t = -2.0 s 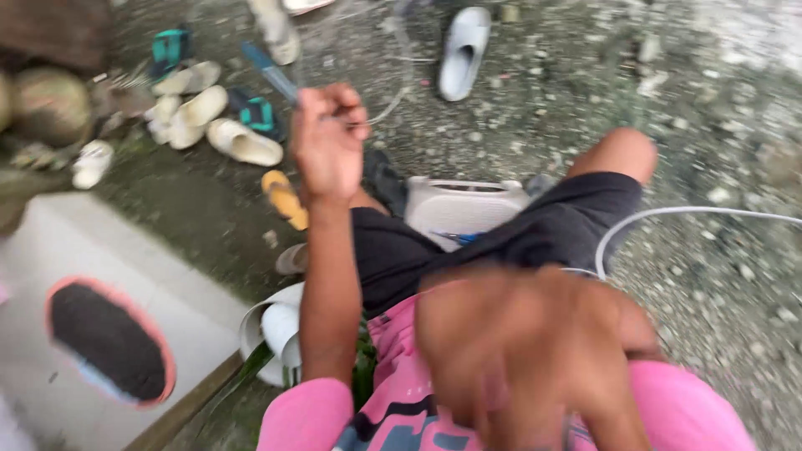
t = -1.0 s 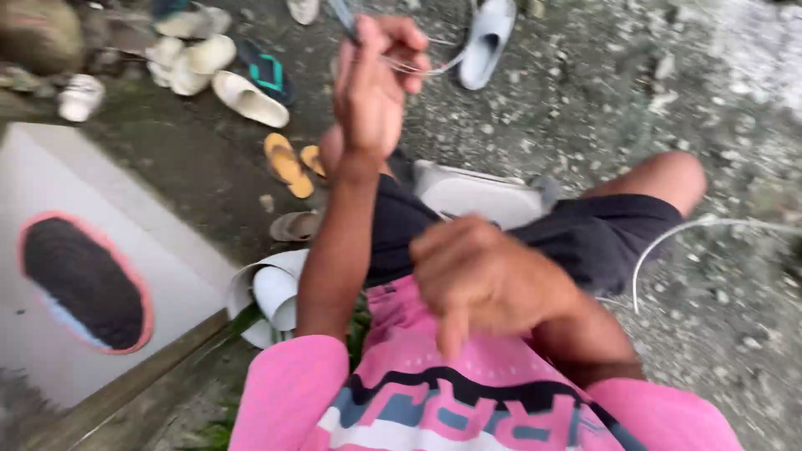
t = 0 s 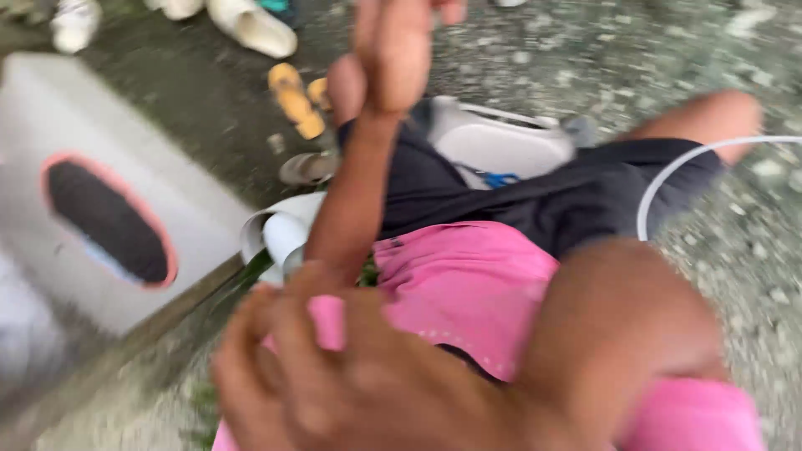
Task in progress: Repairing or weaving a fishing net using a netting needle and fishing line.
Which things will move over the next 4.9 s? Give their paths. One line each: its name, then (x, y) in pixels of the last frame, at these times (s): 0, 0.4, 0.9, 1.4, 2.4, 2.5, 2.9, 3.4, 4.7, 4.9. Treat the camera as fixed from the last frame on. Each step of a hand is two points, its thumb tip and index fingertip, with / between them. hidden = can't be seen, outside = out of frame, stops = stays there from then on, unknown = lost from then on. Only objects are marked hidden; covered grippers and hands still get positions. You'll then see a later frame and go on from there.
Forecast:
blue netting needle: outside outside outside (622, 6) (590, 34) (581, 35) (730, 18) (590, 78) (632, 42) outside
clear fishing net with line: (448, 22) (455, 23) (463, 24) (520, 11) (484, 52) (493, 33) (495, 59) (499, 51) (495, 69) (522, 78)
left hand: outside (486, 8)/(485, 21) (435, 3)/(423, 9) (492, 7)/outside (535, 63)/(511, 21) (562, 68)/(538, 24) (514, 63)/(510, 19) (499, 65)/(504, 20) (493, 60)/(491, 24) (492, 50)/(508, 30)
right hand: (251, 358)/(269, 324) outside outside outside (677, 67)/outside (642, 79)/outside (713, 34)/(700, 13) (530, 44)/(535, 48) (565, 20)/(564, 30) outside

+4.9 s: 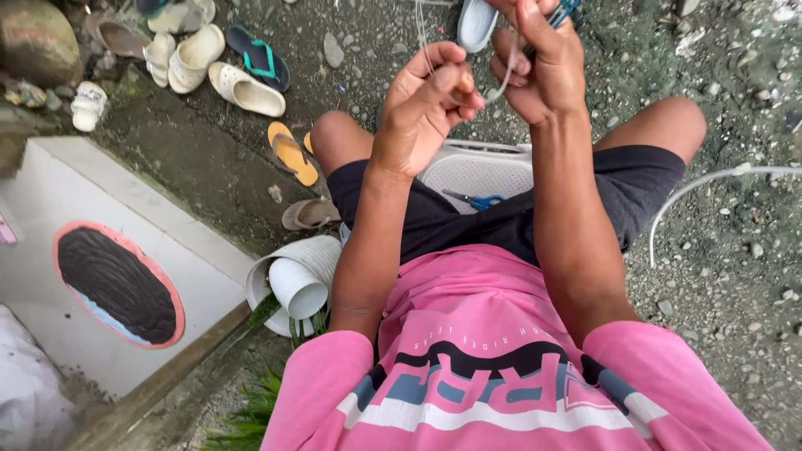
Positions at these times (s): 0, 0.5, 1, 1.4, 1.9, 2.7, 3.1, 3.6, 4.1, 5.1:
blue netting needle: (554, 20) (678, 63) (623, 78) (578, 128) (550, 94) (463, 89) (491, 134) (501, 95) (605, 76) (503, 102)
clear fishing net with line: (476, 98) (543, 117) (508, 135) (496, 99) (465, 61) (445, 94) (455, 99) (456, 93) (448, 92) (466, 84)
left hand: (447, 74)/(460, 59) (516, 23)/(530, 8) (486, 79)/(476, 47) (485, 110)/(450, 68) (472, 91)/(432, 68) (457, 102)/(411, 94) (450, 90)/(401, 84) (446, 103)/(399, 105) (432, 96)/(392, 106) (462, 98)/(420, 106)
right hand: (524, 9)/(522, 17) (624, 43)/(621, 46) (569, 59)/(569, 60) (525, 92)/(524, 88) (530, 100)/(516, 67) (456, 129)/(446, 113) (483, 153)/(506, 131) (543, 79)/(547, 65) (624, 58)/(635, 24) (489, 95)/(492, 83)

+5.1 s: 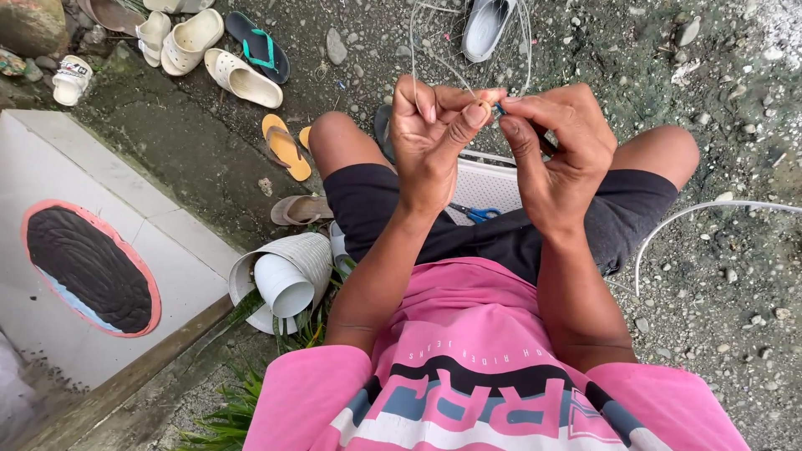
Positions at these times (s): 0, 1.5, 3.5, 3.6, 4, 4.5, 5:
blue netting needle: (520, 123) (572, 134) (445, 151) (445, 278) (488, 183) (489, 165) (521, 109)
clear fishing net with line: (482, 100) (471, 113) (474, 129) (469, 123) (473, 131) (472, 107) (483, 119)
left hand: (478, 114)/(434, 117) (459, 116)/(417, 126) (448, 104)/(429, 89) (439, 98)/(422, 86) (462, 93)/(448, 78) (457, 107)/(434, 97) (492, 124)/(452, 108)
right hand: (506, 114)/(510, 103) (519, 126)/(501, 125) (429, 137)/(429, 129) (411, 301)/(405, 296) (467, 170)/(460, 163) (484, 150)/(489, 132) (523, 104)/(522, 85)

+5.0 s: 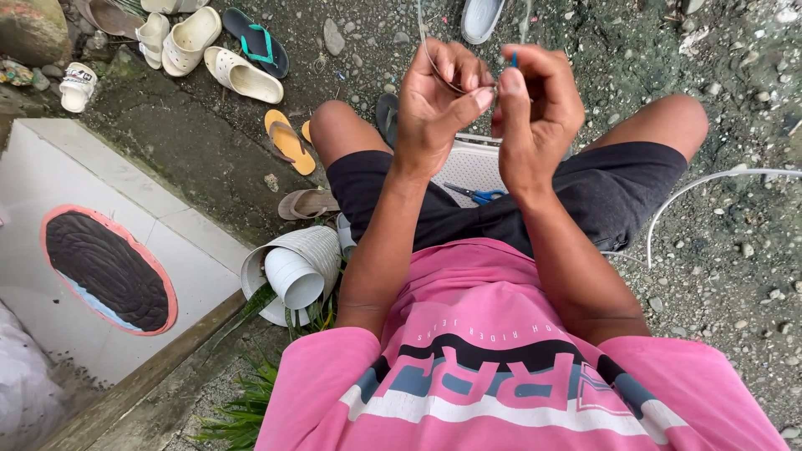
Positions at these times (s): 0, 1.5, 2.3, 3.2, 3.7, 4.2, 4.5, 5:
blue netting needle: (514, 78) (524, 144) (492, 95) (588, 92) (526, 166) (518, 193) (521, 196) (574, 170)
clear fishing net with line: (476, 90) (435, 79) (448, 98) (459, 89) (447, 97) (451, 94) (454, 99) (456, 109)
left hand: (485, 95)/(444, 81) (450, 109)/(405, 78) (456, 124)/(418, 89) (462, 94)/(424, 79) (445, 102)/(409, 84) (452, 101)/(414, 85) (444, 99)/(411, 87) (447, 105)/(411, 87)
right hand: (515, 72)/(515, 53) (487, 164)/(497, 136) (474, 98)/(483, 93) (612, 105)/(578, 93) (499, 160)/(493, 143) (497, 175)/(481, 168) (497, 178)/(484, 173) (523, 177)/(520, 172)

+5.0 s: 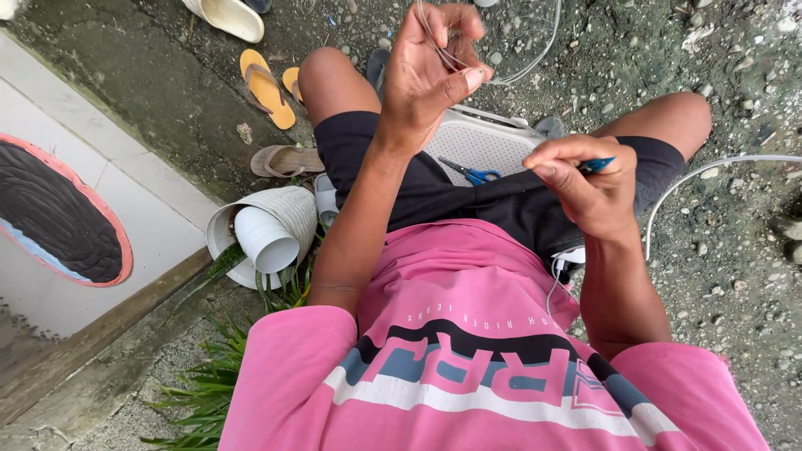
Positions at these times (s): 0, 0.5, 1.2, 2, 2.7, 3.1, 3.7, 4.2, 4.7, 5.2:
blue netting needle: (594, 164) (645, 109) (606, 90) (515, 165) (453, 217) (495, 146) (523, 96) (524, 88) (582, 63) (595, 55)
clear fishing net with line: (486, 80) (501, 60) (477, 62) (477, 43) (485, 50) (495, 63) (507, 47) (514, 46) (529, 59) (496, 59)
left hand: (477, 75)/(438, 47) (486, 43)/(461, 18) (473, 24)/(436, 19) (462, 8)/(434, 2) (463, 79)/(446, 3) (485, 72)/(455, 25) (486, 47)/(465, 16) (497, 51)/(463, 29) (526, 66)/(473, 44) (493, 63)/(449, 52)
right hand: (538, 165)/(535, 158) (610, 121)/(593, 113) (652, 55)/(544, 48) (512, 214)/(516, 186) (466, 223)/(410, 211) (498, 154)/(478, 133) (528, 99)/(536, 90) (531, 92)/(540, 80) (587, 75)/(601, 37) (580, 40)/(584, 37)

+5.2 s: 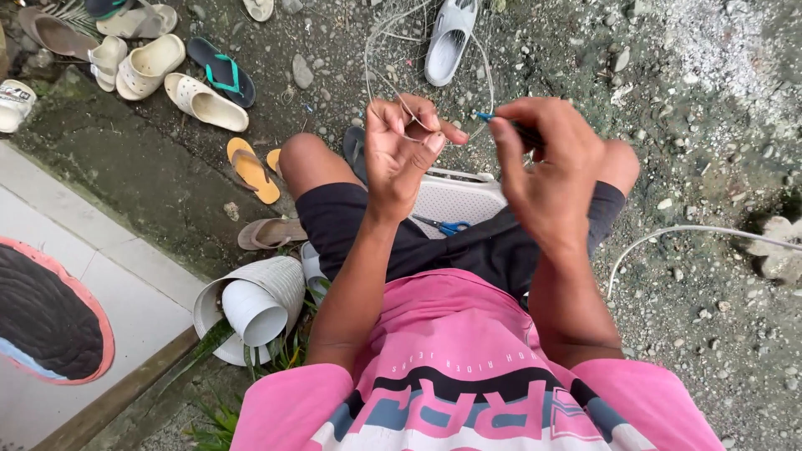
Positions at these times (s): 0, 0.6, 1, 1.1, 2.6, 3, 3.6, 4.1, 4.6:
blue netting needle: (511, 127) (471, 155) (534, 166) (528, 194) (545, 118) (541, 110) (581, 125) (485, 218) (469, 257)
clear fishing net with line: (439, 135) (450, 135) (424, 139) (425, 139) (484, 125) (475, 121) (458, 125) (427, 132) (433, 152)
left hand: (437, 139)/(401, 133) (448, 138)/(415, 129) (411, 133)/(380, 126) (419, 141)/(384, 126) (493, 138)/(455, 122) (485, 130)/(445, 120) (465, 128)/(430, 120) (428, 130)/(401, 122) (428, 145)/(403, 134)
right hand: (498, 117)/(500, 115) (476, 198)/(467, 177) (507, 172)/(522, 151) (494, 206)/(489, 187) (556, 101)/(550, 97) (557, 82)/(551, 77) (605, 129)/(605, 126) (488, 208)/(468, 194) (483, 245)/(444, 223)

